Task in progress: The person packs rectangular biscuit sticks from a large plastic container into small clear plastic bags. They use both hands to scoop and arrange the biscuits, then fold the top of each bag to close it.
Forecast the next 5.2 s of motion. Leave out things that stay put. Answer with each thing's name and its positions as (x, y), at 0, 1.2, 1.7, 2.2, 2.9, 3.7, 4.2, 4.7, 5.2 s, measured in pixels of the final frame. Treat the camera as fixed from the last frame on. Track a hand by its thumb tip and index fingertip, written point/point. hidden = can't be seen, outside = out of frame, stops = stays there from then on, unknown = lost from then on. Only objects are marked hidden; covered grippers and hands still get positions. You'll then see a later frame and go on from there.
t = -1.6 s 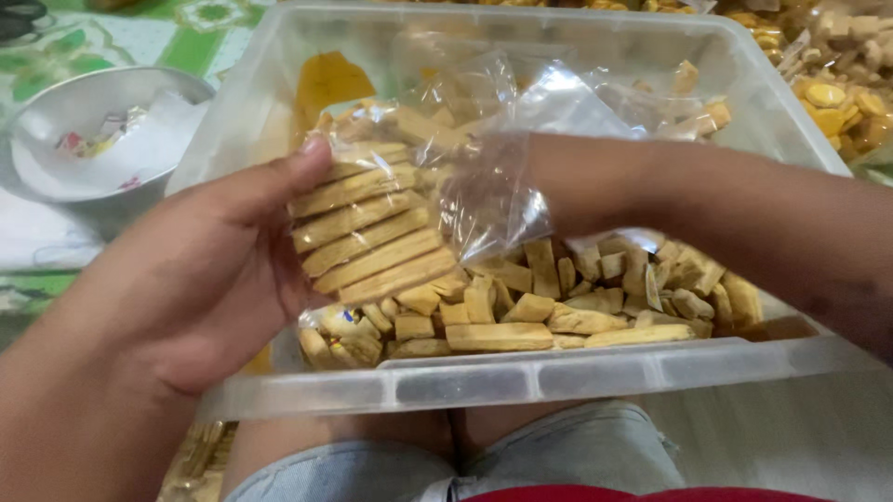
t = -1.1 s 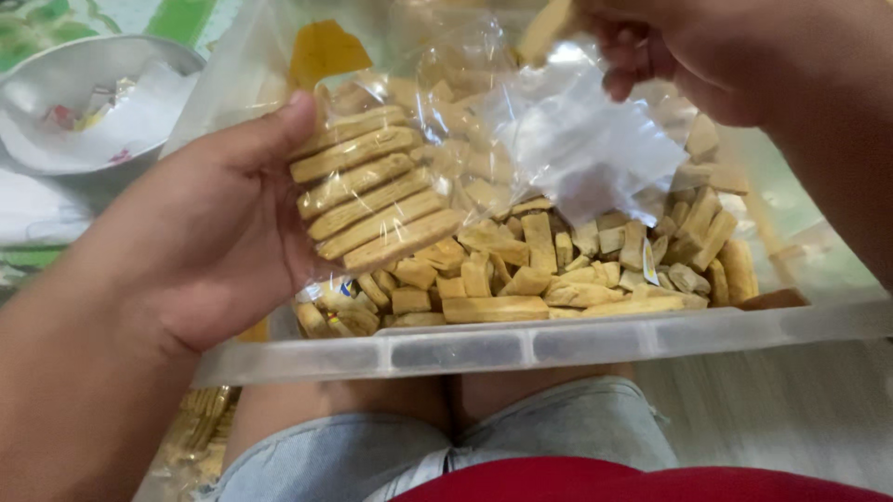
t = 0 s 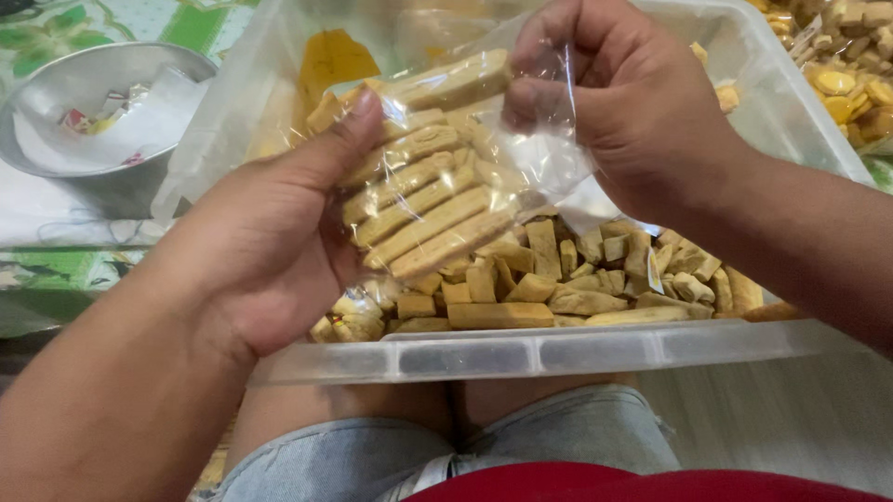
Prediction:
clear plastic bag of biscuit sticks: (435, 181) (431, 188) (423, 203) (414, 202) (353, 173) (354, 187) (356, 187) (354, 185) (388, 215)
long biscuit stick: (444, 81) (397, 117) (382, 134) (372, 137) (274, 100) (276, 118) (281, 118) (284, 114) (336, 136)
left hand: (355, 106)/(404, 136) (368, 115)/(417, 135) (392, 160)/(414, 164) (395, 159)/(411, 164) (318, 122)/(338, 118) (316, 132)/(337, 124) (313, 135)/(343, 125) (314, 134)/(338, 125) (356, 169)/(383, 158)
right hand: (516, 87)/(514, 63) (505, 141)/(474, 119) (503, 166)/(469, 157) (511, 171)/(463, 172) (538, 166)/(515, 164) (522, 280)/(478, 261) (528, 177)/(517, 160) (564, 144)/(539, 127) (509, 256)/(501, 248)

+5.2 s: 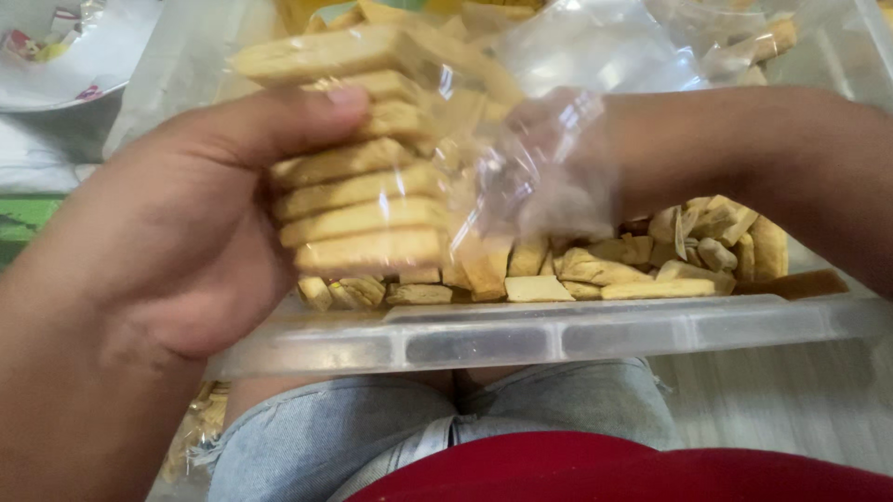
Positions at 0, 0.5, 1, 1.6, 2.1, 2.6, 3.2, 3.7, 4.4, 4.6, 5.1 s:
clear plastic bag of biscuit sticks: (384, 160) (406, 193) (413, 201) (412, 201) (414, 199) (368, 138) (329, 110) (339, 109) (370, 131) stops
long biscuit stick: (318, 54) (381, 96) (398, 107) (395, 109) (397, 107) (302, 43) (200, 33) (238, 21) (297, 52) (288, 42) (294, 49)
short biscuit stick: hidden hidden (545, 112) (517, 62) (562, 40) hidden hidden hidden hidden hidden hidden
thin biscuit stick: hidden hidden hidden hidden hidden hidden hidden (450, 185) (507, 101) (522, 116) (536, 120)
left hand: (345, 98)/(378, 89) (400, 149)/(424, 108) (408, 158)/(426, 122) (409, 161)/(423, 124) (407, 158)/(427, 115) (323, 85)/(348, 74) (238, 35)/(295, 25) (253, 45)/(313, 38) (288, 84)/(336, 73) (276, 82)/(331, 71) (283, 84)/(344, 73)
right hand: (518, 213)/(508, 203) (528, 185)/(524, 159) (554, 117)/(555, 99) (532, 104)/(485, 40) (574, 53)/(560, 60) (531, 193)/(507, 190) (504, 203)/(485, 181) (494, 218)/(446, 193) (533, 109)/(478, 51) (543, 91)/(480, 60) (546, 97)/(487, 66)

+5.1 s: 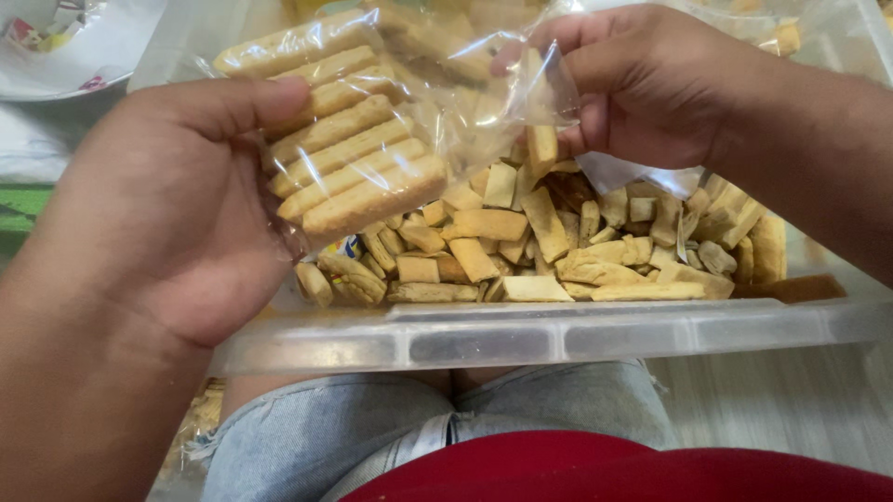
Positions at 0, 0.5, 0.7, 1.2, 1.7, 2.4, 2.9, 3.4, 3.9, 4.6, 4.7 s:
clear plastic bag of biscuit sticks: (371, 123) (372, 124) (373, 127) (374, 128) (365, 125) (396, 122) (395, 150) (418, 178) (410, 124) (434, 112) (431, 105)
long biscuit stick: (297, 43) (297, 47) (297, 48) (299, 49) (285, 40) (319, 31) (331, 68) (412, 84) (365, 30) (401, 9) (390, 8)
thin biscuit stick: (539, 119) (544, 124) (541, 133) (567, 133) (544, 110) (503, 68) (487, 125) (504, 216) (493, 135) (515, 132) hidden
left hand: (285, 79)/(347, 69) (288, 84)/(340, 73) (286, 84)/(343, 72) (288, 89)/(330, 70) (288, 67)/(339, 75) (363, 79)/(359, 69) (390, 133)/(378, 84) (454, 185)/(443, 91) (410, 93)/(416, 57) (377, 89)/(419, 48) (367, 76)/(416, 45)
right hand: (549, 96)/(490, 63) (557, 110)/(500, 75) (552, 118)/(502, 79) (544, 106)/(524, 96) outside (555, 74)/(551, 73) (537, 126)/(537, 118) (509, 219)/(500, 218) (516, 133)/(476, 104) (529, 105)/(506, 112) (537, 121)/(513, 116)

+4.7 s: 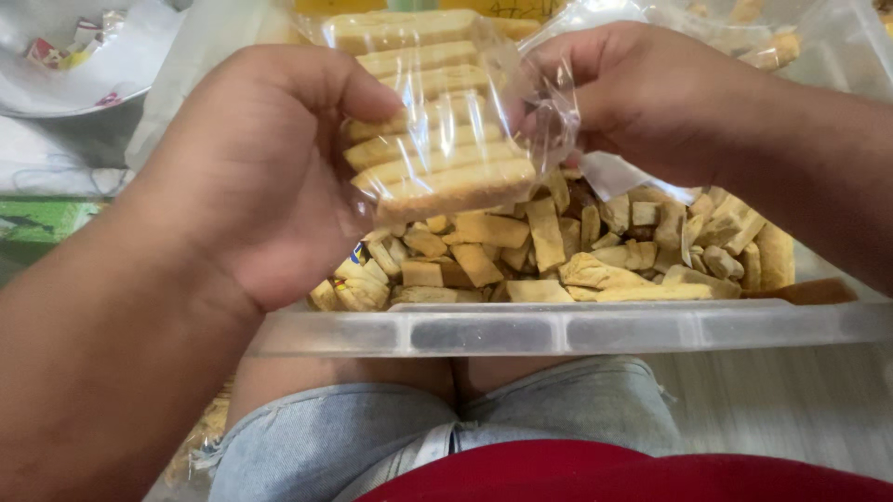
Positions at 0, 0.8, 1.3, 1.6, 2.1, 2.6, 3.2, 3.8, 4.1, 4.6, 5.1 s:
clear plastic bag of biscuit sticks: (435, 117) (394, 193) (395, 212) (400, 216) (402, 217) (410, 230) (417, 236) (394, 70) (413, 83) (445, 85) (450, 88)
small printed paper label: hidden hidden hidden hidden hidden hidden hidden hidden (525, 38) (509, 61) (486, 110)
left hand: (378, 90)/(422, 61) (394, 199)/(419, 44) (393, 195)/(420, 169) (384, 205)/(419, 172) (392, 208)/(422, 181) (413, 220)/(444, 190) (417, 225)/(445, 195) (343, 71)/outside (366, 65)/(369, 16) (414, 80)/outside (423, 116)/outside
right hand: (536, 132)/(513, 128) (462, 146)/(456, 105) (380, 126)/(343, 86) (384, 127)/(351, 82) (384, 147)/(353, 82) (408, 157)/(359, 118) (428, 140)/(422, 134) unknown

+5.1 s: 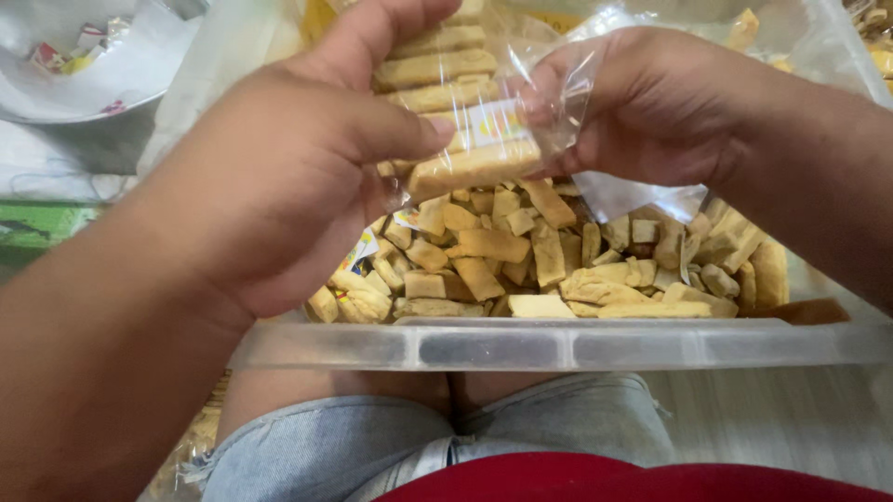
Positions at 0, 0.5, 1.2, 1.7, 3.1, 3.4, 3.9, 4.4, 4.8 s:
clear plastic bag of biscuit sticks: (460, 100) (456, 107) (480, 232) hidden hidden hidden hidden hidden hidden
empty clear plastic bag: hidden hidden hidden hidden (604, 62) (594, 124) (597, 83) (655, 70) (567, 2)
small printed paper label: (493, 123) (485, 131) (519, 261) hidden hidden hidden hidden hidden hidden
left hand: (439, 128)/(474, 6) (459, 142)/(457, 9) (492, 203)/(450, 41) (290, 136)/(260, 87) (556, 6)/(557, 11) (606, 37)/(609, 12) (583, 9)/(594, 18) outside (527, 50)/(518, 59)
right hand: (536, 104)/(529, 114) (546, 108)/(526, 100) (563, 172)/(548, 200) (665, 2)/(648, 14) (617, 2)/outside outside/(618, 29) (603, 3)/(594, 34) outside outside

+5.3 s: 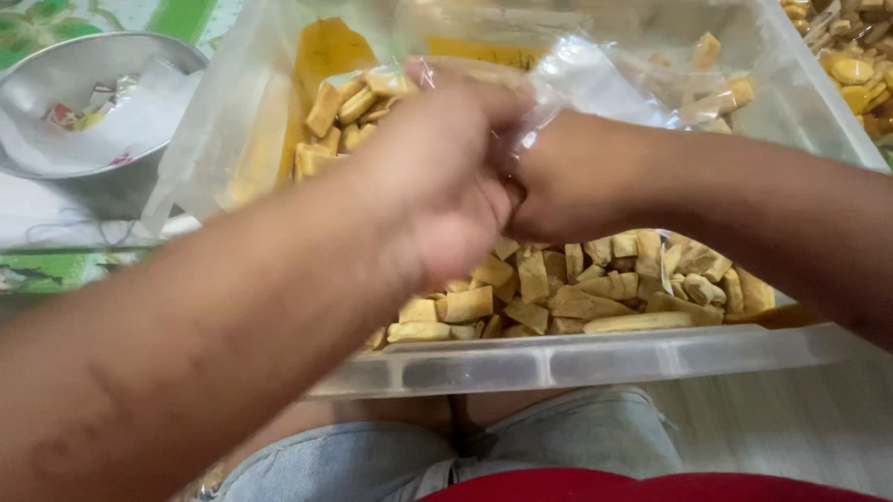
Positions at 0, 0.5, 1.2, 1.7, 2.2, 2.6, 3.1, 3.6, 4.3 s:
empty clear plastic bag: (495, 105) (366, 172) (413, 228) (430, 250) (364, 162) (378, 159) (381, 183) (393, 175) (383, 145)
handful of biscuit sticks: hidden hidden hidden hidden (520, 175) (540, 91) (618, 85) (590, 146) (598, 103)
left hand: (506, 50)/(522, 58) (348, 114)/(379, 110) (413, 163)/(459, 159) (428, 200)/(463, 189) (326, 101)/(371, 110) (329, 89)/(370, 95) (336, 146)/(378, 131) (341, 127)/(382, 124) (321, 110)/(371, 93)
right hand: (500, 218)/(468, 172) (453, 98)/(422, 71) (389, 143)/(370, 100) (415, 197)/(371, 164) (516, 222)/(474, 154) (529, 124)/(514, 95) (630, 87)/(633, 88) (604, 142)/(577, 130) (601, 121)/(597, 91)

